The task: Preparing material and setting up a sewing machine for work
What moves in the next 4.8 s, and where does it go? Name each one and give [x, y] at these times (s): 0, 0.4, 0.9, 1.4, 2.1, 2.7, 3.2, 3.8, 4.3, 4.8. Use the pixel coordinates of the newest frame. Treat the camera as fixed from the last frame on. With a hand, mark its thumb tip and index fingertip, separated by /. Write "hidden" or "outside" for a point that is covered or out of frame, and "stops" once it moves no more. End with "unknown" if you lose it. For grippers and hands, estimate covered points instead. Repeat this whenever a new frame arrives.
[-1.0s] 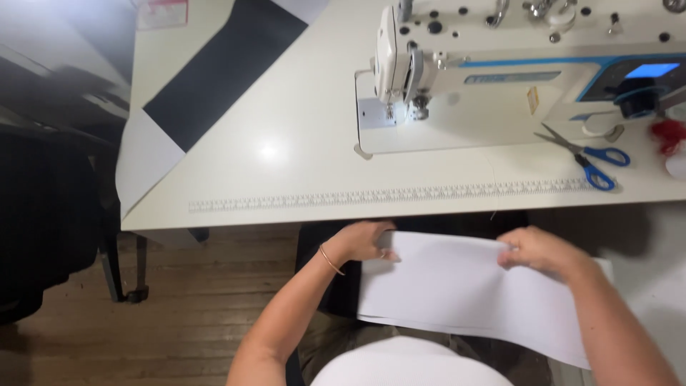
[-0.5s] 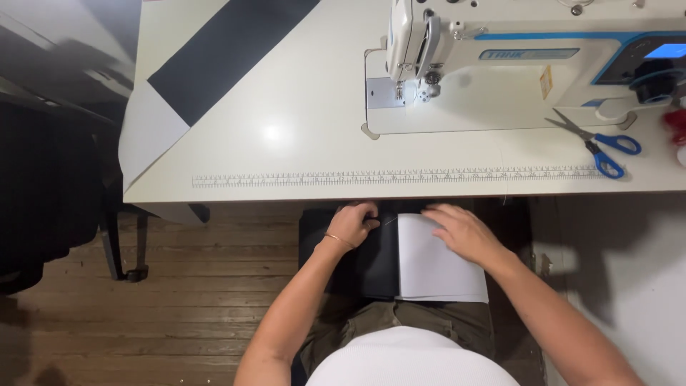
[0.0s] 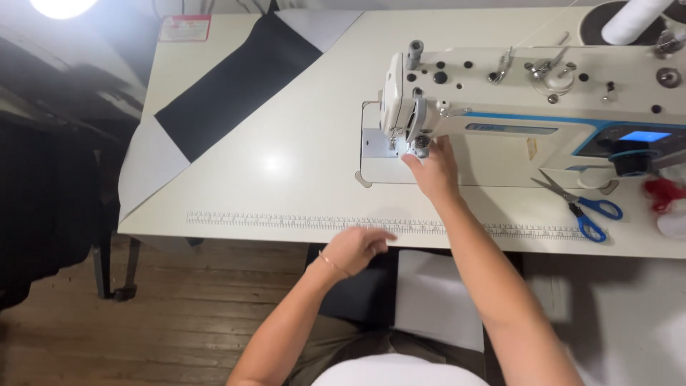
white sewing thread: [408, 153] [418, 202] [392, 245] [367, 263] [382, 143] hidden hidden hidden [385, 150] [392, 146]
left hand: [385, 250]/[393, 242] [413, 216]/[419, 199] [383, 245]/[385, 249] [363, 260]/[365, 263] [378, 146]/[376, 144] [379, 146]/[370, 138] [364, 149]/[358, 147] [372, 150]/[369, 149] [383, 149]/[379, 151] [388, 147]/[387, 146]
right hand: [405, 162]/[419, 150] [418, 214]/[420, 212] [397, 240]/[398, 237] [370, 266]/[370, 259] [448, 197]/[447, 196] [452, 185]/[451, 185] [457, 188]/[456, 189] [438, 172]/[437, 164] [401, 143]/[407, 144] [404, 139]/[405, 147]

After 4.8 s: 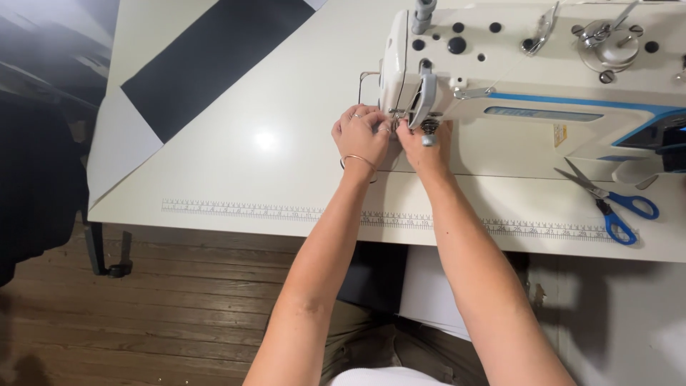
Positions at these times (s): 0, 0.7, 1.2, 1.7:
left hand: [389, 127]/[388, 126] [386, 139]/[383, 141] [388, 156]/[396, 138] [361, 294]/[378, 278]
right hand: [409, 118]/[409, 128] [464, 149]/[461, 151] [431, 195]/[427, 202] [495, 198]/[488, 188]

